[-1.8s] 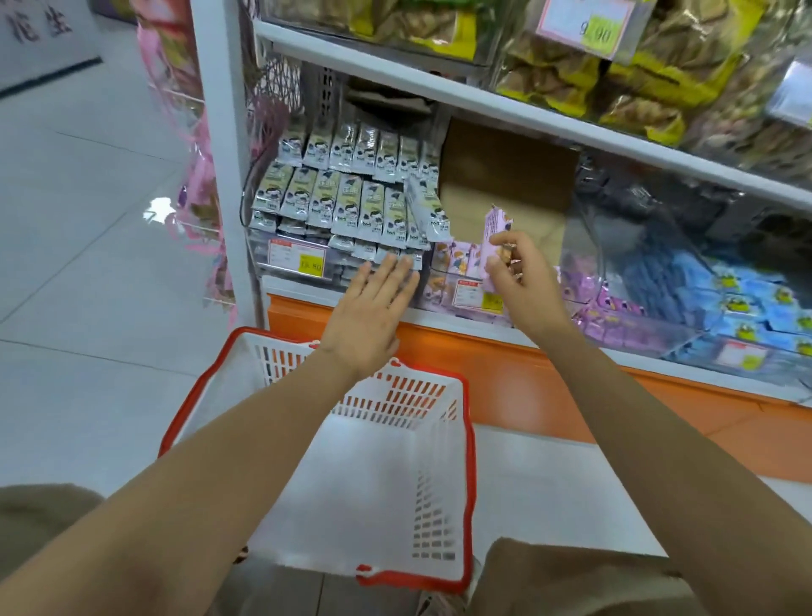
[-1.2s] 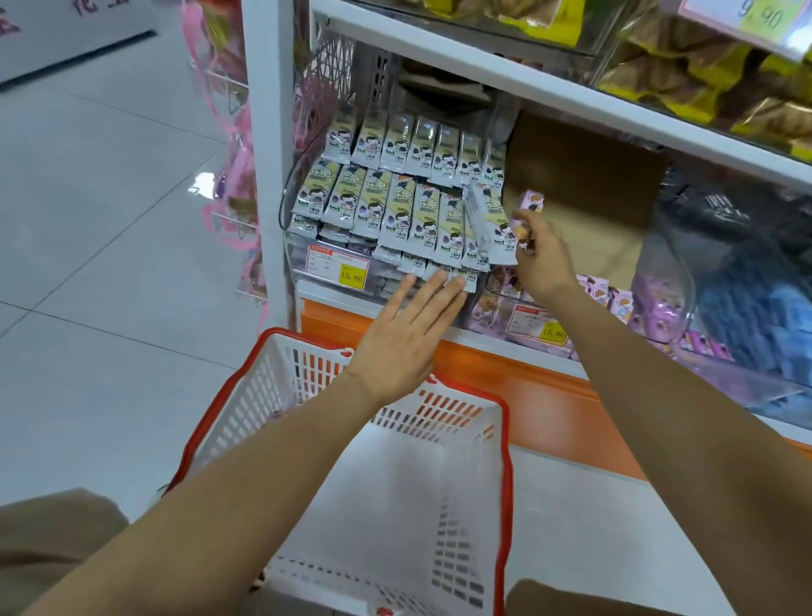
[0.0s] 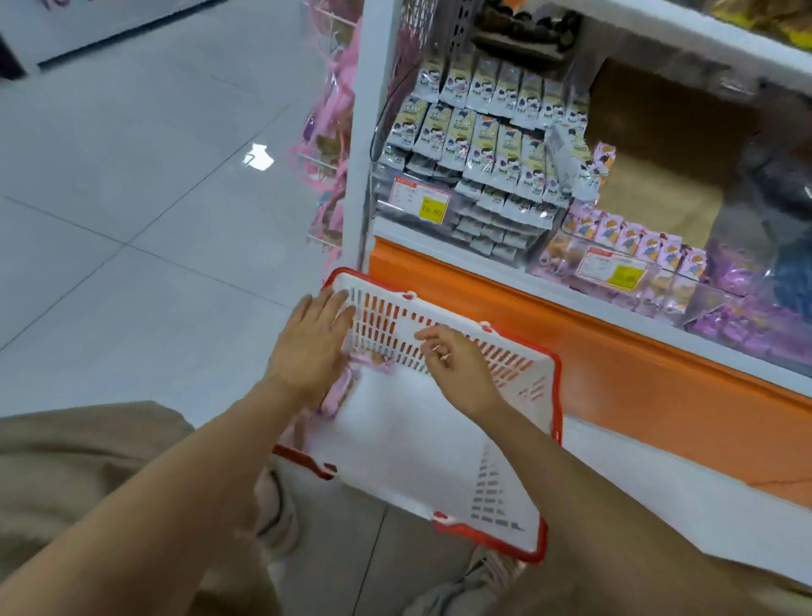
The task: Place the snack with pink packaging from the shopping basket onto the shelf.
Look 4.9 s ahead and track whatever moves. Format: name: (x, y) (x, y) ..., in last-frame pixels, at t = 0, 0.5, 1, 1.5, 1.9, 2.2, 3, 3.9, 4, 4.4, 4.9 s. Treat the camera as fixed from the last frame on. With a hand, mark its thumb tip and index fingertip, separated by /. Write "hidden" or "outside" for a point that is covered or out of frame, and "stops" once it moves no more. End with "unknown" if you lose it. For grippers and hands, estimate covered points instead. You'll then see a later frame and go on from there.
pink snack packet: (337, 391) (337, 391) (337, 391) (355, 406) (412, 367) (548, 338) (622, 181) (614, 163) stops
left hand: (351, 349)/(353, 298) (290, 383)/(297, 329) (298, 370)/(301, 326) (297, 376)/(300, 324) (331, 363)/(319, 314) (458, 354)/(484, 300) (525, 292)/(572, 232) (501, 322)/(540, 264) (473, 337)/(504, 280) (353, 362)/(358, 314) (319, 358)/(312, 317)
right hand: (430, 348)/(417, 337) (339, 408)/(341, 389) (326, 401)/(323, 381) (364, 419)/(345, 415) (420, 379)/(420, 372) (559, 358)/(562, 344) (617, 194)/(622, 180) (605, 243)/(598, 219) (570, 274)/(561, 253) (423, 360)/(414, 344) (346, 404)/(346, 386)

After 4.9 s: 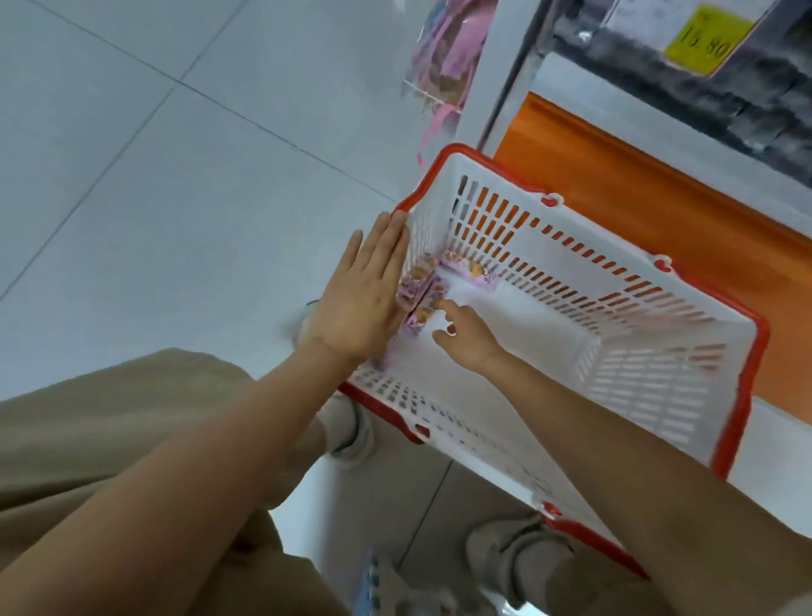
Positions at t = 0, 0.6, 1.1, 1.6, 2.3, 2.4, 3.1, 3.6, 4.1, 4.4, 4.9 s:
pink snack packet: (426, 306) (445, 312) (505, 325) outside outside outside outside stops
left hand: (415, 290)/(407, 226) (407, 290)/(406, 222) (414, 292)/(412, 219) (719, 333)/outside outside outside (790, 285)/outside (429, 278)/(441, 206) (406, 294)/(406, 233) (404, 292)/(405, 232) (407, 287)/(407, 228)
right hand: (434, 329)/(434, 304) (436, 344)/(434, 328) (511, 338)/(502, 332) outside outside outside outside (522, 315)/(513, 289) (418, 311)/(418, 274) (406, 301)/(413, 276) (436, 305)/(440, 297)

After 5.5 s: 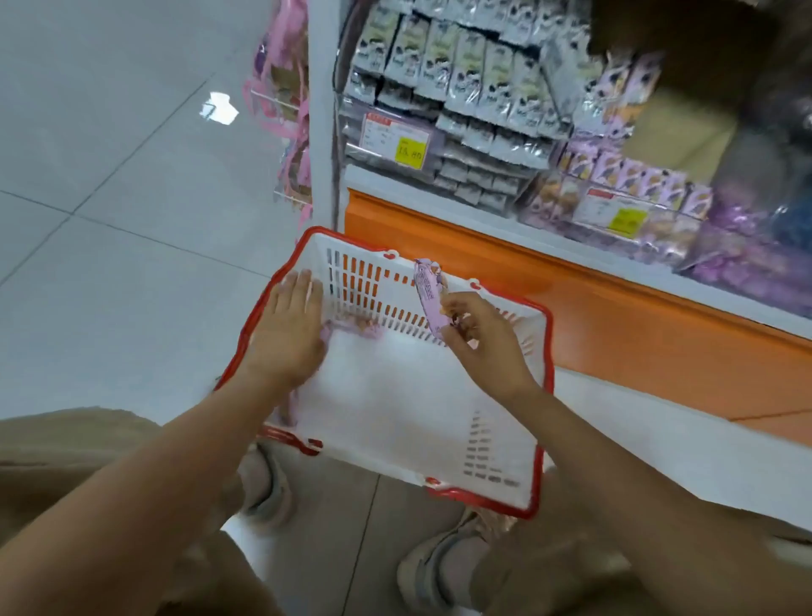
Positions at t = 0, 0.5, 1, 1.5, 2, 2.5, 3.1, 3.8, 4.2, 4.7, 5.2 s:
pink snack packet: (431, 298) (700, 198) (655, 110) (647, 108) stops
pink snack packet: (291, 406) (291, 406) (291, 406) (291, 406) (291, 406) (291, 406) (294, 392) (346, 336) (423, 301) (602, 252) (687, 133)
left hand: (326, 327)/(315, 272) (559, 264)/(614, 190) (530, 241)/(587, 171) (536, 238)/(593, 168) (383, 315)/(402, 257) (267, 359)/(267, 306) (273, 354)/(270, 306) (332, 343)/(317, 313) (421, 314)/(430, 302) (583, 269)/(596, 238) (545, 246)/(603, 178)
right hand: (443, 326)/(443, 304) (696, 245)/(710, 215) (645, 131)/(662, 107) (637, 155)/(654, 105) (499, 253)/(484, 236) (339, 352)/(330, 339) (283, 390)/(285, 382) (355, 312)/(359, 314) (444, 311)/(450, 292) (622, 283)/(633, 262) (693, 146)/(700, 133)

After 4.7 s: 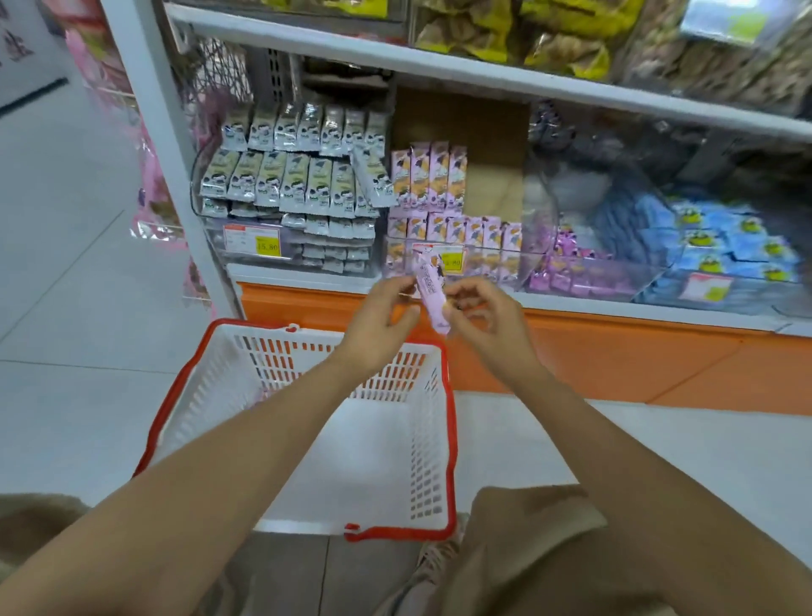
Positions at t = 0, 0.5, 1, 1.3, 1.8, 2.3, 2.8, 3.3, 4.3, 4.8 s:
pink snack packet: (431, 290) (482, 188) (475, 183) stops
pink snack packet: (213, 447) (213, 447) (213, 447) (213, 447) (213, 447) (213, 447) (236, 453) (252, 435) (372, 341) (490, 207)
left hand: (417, 306)/(424, 280) (403, 293)/(425, 234) (400, 290)/(428, 236) (396, 301)/(419, 242) (222, 402)/(224, 370) (186, 437)/(184, 401) (184, 436)/(183, 397) (183, 436)/(182, 393) (376, 311)/(358, 322) (414, 282)/(428, 224)
right hand: (447, 310)/(446, 293) (486, 199)/(488, 189) (472, 200)/(475, 185) (462, 204)/(460, 187) (291, 362)/(286, 353) (235, 460)/(228, 446) (225, 471)/(231, 465) (251, 454)/(250, 442) (388, 357)/(381, 342) (501, 220)/(500, 210)

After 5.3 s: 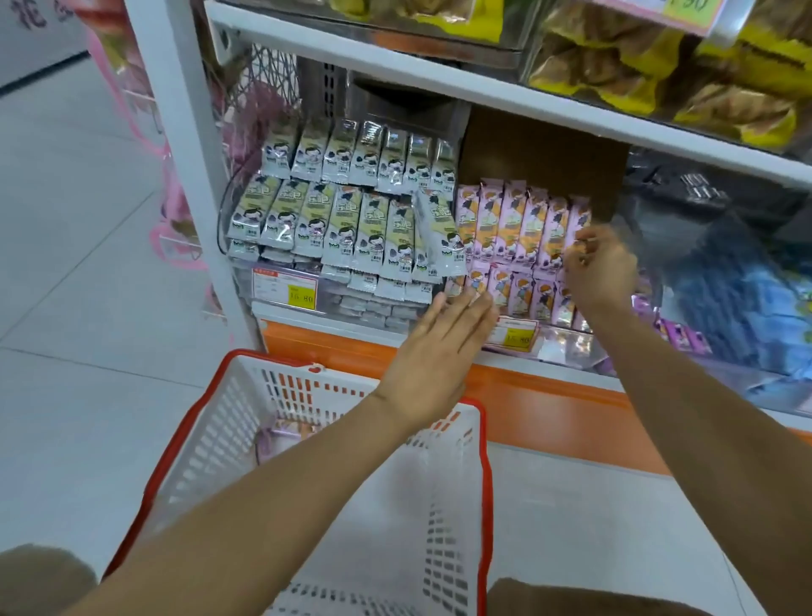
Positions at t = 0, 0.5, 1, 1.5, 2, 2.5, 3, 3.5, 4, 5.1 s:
pink snack packet: (577, 234) (575, 276) stops
pink snack packet: (264, 446) (264, 446) (264, 446) (264, 446) (265, 456) (275, 476) (293, 457) (418, 439) (592, 345) (597, 260)
left hand: (454, 363)/(490, 301) (456, 373)/(488, 307) (268, 454)/(270, 407) (186, 494)/(193, 425) (197, 481)/(193, 421) (199, 478)/(194, 419) (276, 424)/(273, 424) (396, 420)/(417, 410) (498, 365)/(517, 319) (458, 365)/(491, 309)
right hand: (578, 250)/(579, 236) (578, 271)/(572, 246) (375, 416)/(363, 412) (279, 484)/(275, 465) (259, 492)/(261, 470) (280, 496)/(275, 490) (300, 483)/(301, 460) (430, 483)/(442, 467) (604, 375)/(614, 366) (594, 273)/(607, 267)

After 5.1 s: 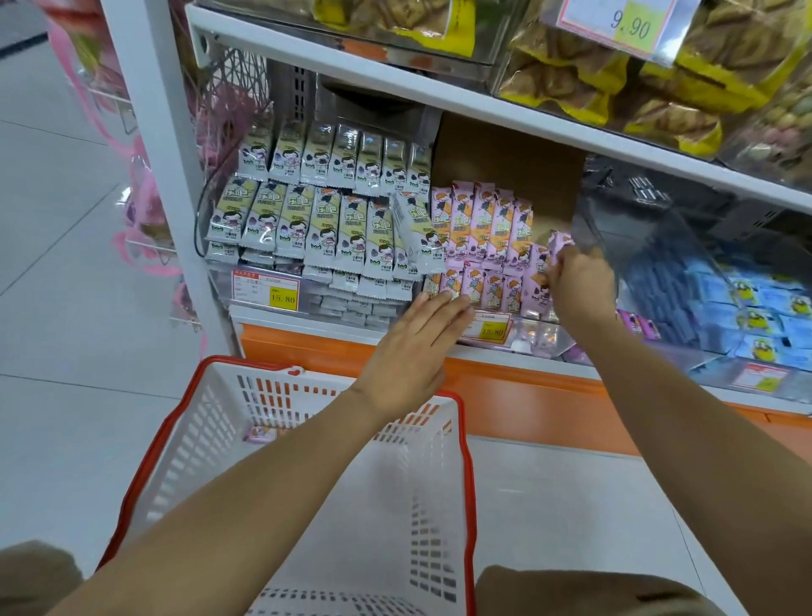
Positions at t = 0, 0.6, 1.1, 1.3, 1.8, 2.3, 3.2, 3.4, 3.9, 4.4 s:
pink snack packet: (560, 257) (558, 233) stops
pink snack packet: (264, 433) (264, 433) (264, 433) (264, 433) (264, 433) (271, 441) (337, 444) (402, 429) (507, 290) (458, 257)
left hand: (437, 359)/(467, 305) (437, 360)/(468, 308) (374, 392)/(393, 358) (282, 433)/(288, 402) (165, 487)/(162, 425) (169, 481)/(164, 423) (216, 457)/(207, 398) (311, 433)/(319, 365) (387, 359)/(403, 286) (362, 350)/(384, 280)
right hand: (558, 269)/(569, 263) (553, 274)/(551, 247) (445, 348)/(428, 347) (368, 413)/(352, 410) (281, 464)/(273, 445) (269, 474)/(273, 449) (355, 454)/(337, 451) (422, 445)/(402, 443) (524, 318)/(507, 302) (466, 271)/(461, 255)

